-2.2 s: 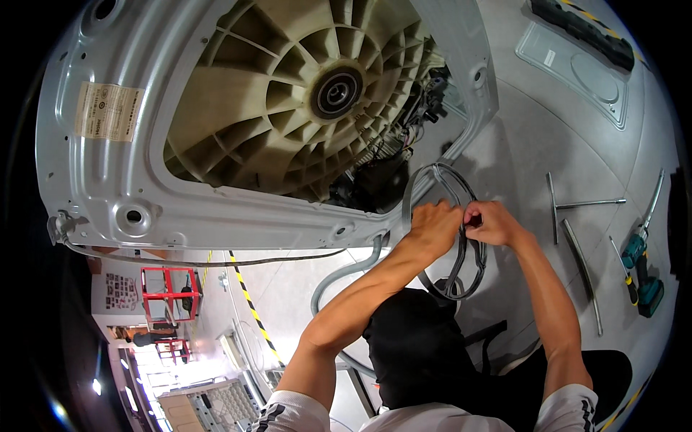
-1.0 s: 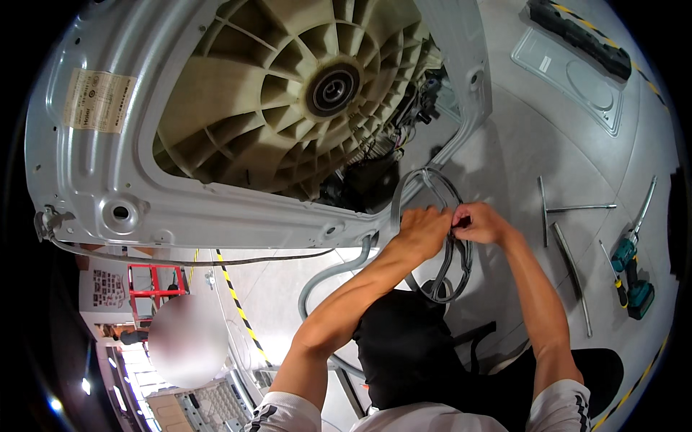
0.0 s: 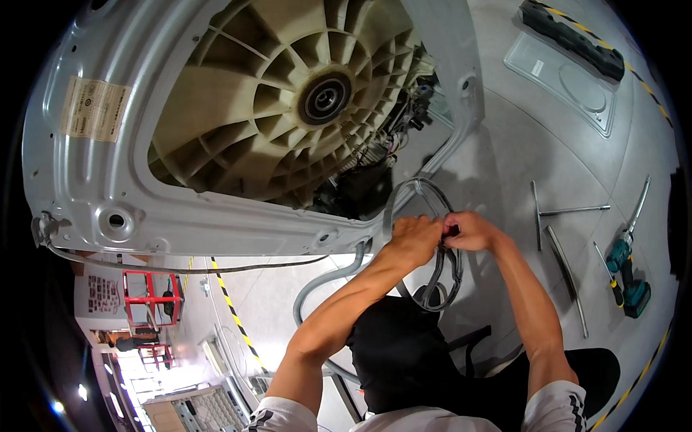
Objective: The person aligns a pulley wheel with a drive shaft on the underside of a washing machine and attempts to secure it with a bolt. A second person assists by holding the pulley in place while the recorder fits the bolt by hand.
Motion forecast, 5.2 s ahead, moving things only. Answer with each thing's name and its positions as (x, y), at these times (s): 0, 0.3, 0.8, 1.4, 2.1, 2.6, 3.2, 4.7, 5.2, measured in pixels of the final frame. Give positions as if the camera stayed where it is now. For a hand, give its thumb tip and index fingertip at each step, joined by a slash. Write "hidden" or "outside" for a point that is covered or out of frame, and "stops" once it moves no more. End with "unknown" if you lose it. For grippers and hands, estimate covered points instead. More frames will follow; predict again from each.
silver spoked pulley wheel: (441, 242) (440, 242) (440, 243) (439, 243) (438, 243) (440, 246) (439, 234) (480, 238) (487, 246)
left hand: (435, 244)/(433, 230) (434, 246)/(432, 232) (433, 247)/(432, 232) (433, 247)/(431, 232) (432, 247)/(432, 232) (432, 243)/(434, 232) (432, 239)/(428, 226) (453, 258)/(454, 240) (458, 259)/(455, 243)
right hand: (447, 244)/(448, 233) (446, 245)/(447, 235) (445, 245)/(447, 236) (444, 244)/(445, 235) (444, 243)/(444, 234) (445, 241)/(445, 233) (450, 237)/(453, 224) (483, 248)/(482, 228) (486, 252)/(488, 236)

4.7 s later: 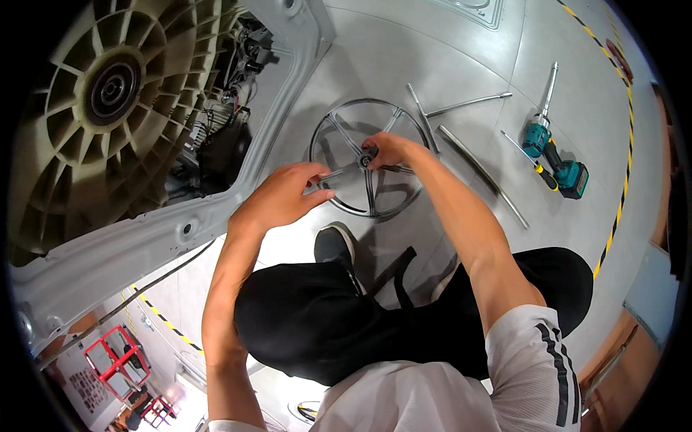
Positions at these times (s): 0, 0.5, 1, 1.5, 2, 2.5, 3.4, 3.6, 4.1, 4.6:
silver spoked pulley wheel: (365, 161) (377, 166) (378, 166) (384, 162) (373, 151) (381, 152) (380, 165) (379, 164) (373, 163) (361, 174)
left hand: (329, 195)/(326, 174) (335, 195)/(328, 176) (343, 193)/(337, 177) (330, 193)/(323, 182) (435, 214)/(419, 205) (453, 221)/(445, 208) (461, 277)/(447, 263) (461, 277)/(447, 260) (454, 277)/(441, 258) (451, 287)/(440, 262)
right hand: (371, 170)/(364, 149) (378, 173)/(376, 155) (376, 168)/(378, 155) (379, 167)/(381, 165) (381, 153)/(382, 157) (381, 149)/(383, 141) (379, 169)/(381, 155) (376, 167)/(378, 153) (369, 165)/(373, 153) (359, 176)/(359, 163)

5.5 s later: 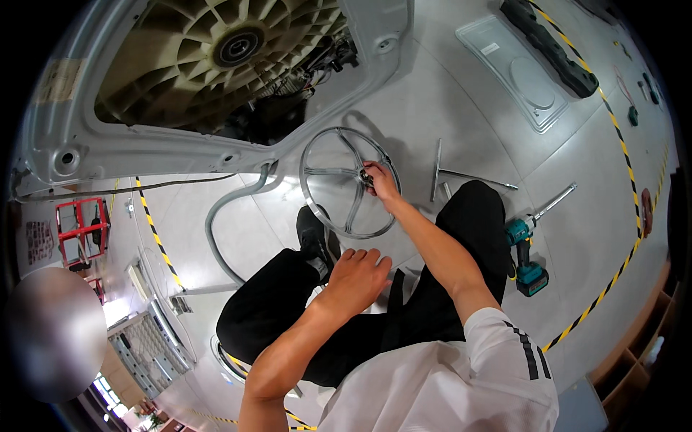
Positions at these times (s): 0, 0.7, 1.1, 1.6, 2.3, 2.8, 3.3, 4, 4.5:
silver spoked pulley wheel: (358, 176) (341, 166) (331, 161) (313, 182) (321, 177) (322, 164) (320, 167) (323, 135) (304, 155)
metal bolt: hidden hidden hidden hidden (346, 157) (388, 143) hidden hidden hidden
left hand: (384, 284)/(383, 264) (354, 223)/(308, 174) (343, 223)/(293, 172) (316, 217)/(261, 176) (293, 215)/(258, 172) (269, 222)/(244, 174) (234, 227)/(221, 172) (274, 179)/(296, 172) (268, 165)/(297, 175)
right hand: (367, 169)/(361, 166) (364, 161)/(353, 157) (356, 159)/(337, 161) (337, 179)/(333, 187) (355, 150)/(350, 152) (385, 128)/(375, 132) (351, 175)/(347, 155) (350, 151)/(355, 133) (345, 159)/(340, 139)

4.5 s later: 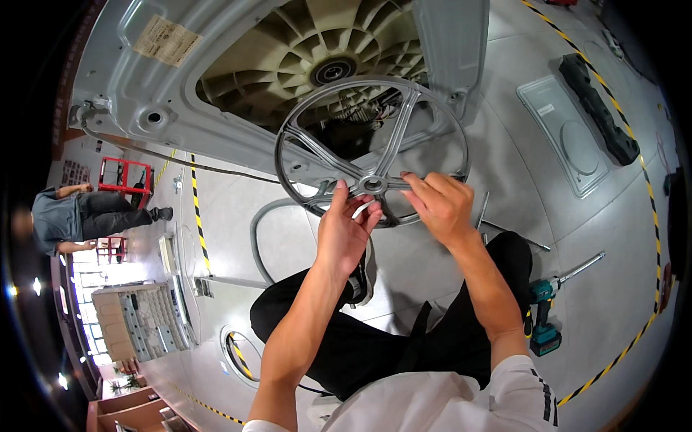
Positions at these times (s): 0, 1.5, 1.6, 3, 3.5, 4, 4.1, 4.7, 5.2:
silver spoked pulley wheel: (373, 181) (329, 75) (330, 71) (353, 99) (345, 137) (328, 177) (321, 181) (262, 186) (247, 189)
left hand: (340, 182)/(362, 197) (301, 84)/(327, 90) (307, 83)/(333, 95) (340, 119)/(330, 110) (345, 151)/(343, 145) (330, 193)/(327, 183) (325, 196)/(322, 188) (274, 193)/(270, 199) (259, 199)/(263, 193)
right hand: (407, 193)/(408, 175) (342, 78)/(346, 82) (341, 75)/(347, 76) (363, 103)/(368, 104) (366, 144)/(370, 142) (453, 165)/(447, 161) (455, 163)/(448, 160) (435, 117)/(430, 120) (461, 147)/(447, 145)

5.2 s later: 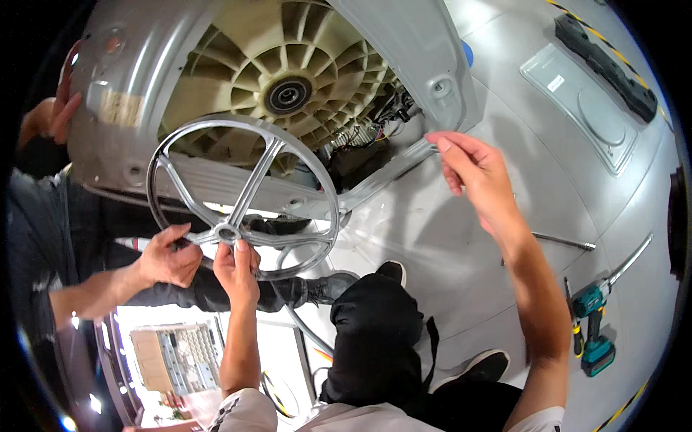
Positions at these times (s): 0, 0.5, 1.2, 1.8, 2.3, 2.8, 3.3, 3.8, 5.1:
silver spoked pulley wheel: (227, 230) (228, 229) (246, 221) (248, 227) (250, 225) (247, 228) (255, 227) (247, 230) (253, 231)
metal bolt: hidden (396, 136) (267, 209) (251, 242) (252, 238) (251, 236) (240, 257) (236, 249) (241, 250)
left hand: (238, 238)/(245, 233) (241, 238)/(246, 245) (260, 236)/(266, 236) (262, 239)/(266, 240) (261, 237)/(266, 236) (260, 238)/(265, 240) (267, 240)/(269, 246) (265, 243)/(267, 251) (268, 247)/(268, 252)
right hand: (442, 141)/(430, 143) (399, 151)/(386, 126) (285, 218)/(274, 194) (266, 246)/(259, 229) (267, 241)/(259, 223) (265, 236)/(258, 221) (255, 259)/(245, 251) (262, 268)/(251, 256) (265, 268)/(253, 259)

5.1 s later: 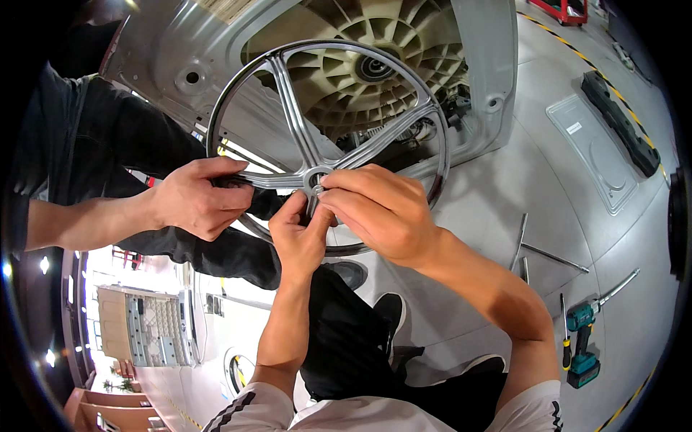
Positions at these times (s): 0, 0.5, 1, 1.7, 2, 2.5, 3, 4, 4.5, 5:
silver spoked pulley wheel: (315, 177) (315, 178) (313, 181) (308, 187) (311, 191) (376, 209) (435, 243) (441, 238) (439, 231) (440, 229)
metal bolt: (321, 183) (321, 181) (317, 187) (315, 192) (317, 196) (382, 213) (442, 247) (448, 240) hidden hidden
left hand: (328, 197)/(325, 203) (329, 196)/(326, 205) (311, 196)/(320, 202) (304, 199)/(316, 205) (312, 205)/(312, 228) (371, 229)/(349, 240) (426, 256)/(407, 261) (429, 251)/(411, 266) (427, 247)/(413, 267) (418, 232)/(414, 258)
right hand: (340, 211)/(338, 193) (337, 200)/(335, 185) (336, 211)/(334, 195) (332, 213)/(328, 198) (336, 213)/(330, 202) (391, 231)/(414, 226) (460, 250)/(486, 234) (460, 247)/(484, 226) (462, 239)/(481, 218) (473, 227)/(479, 214)

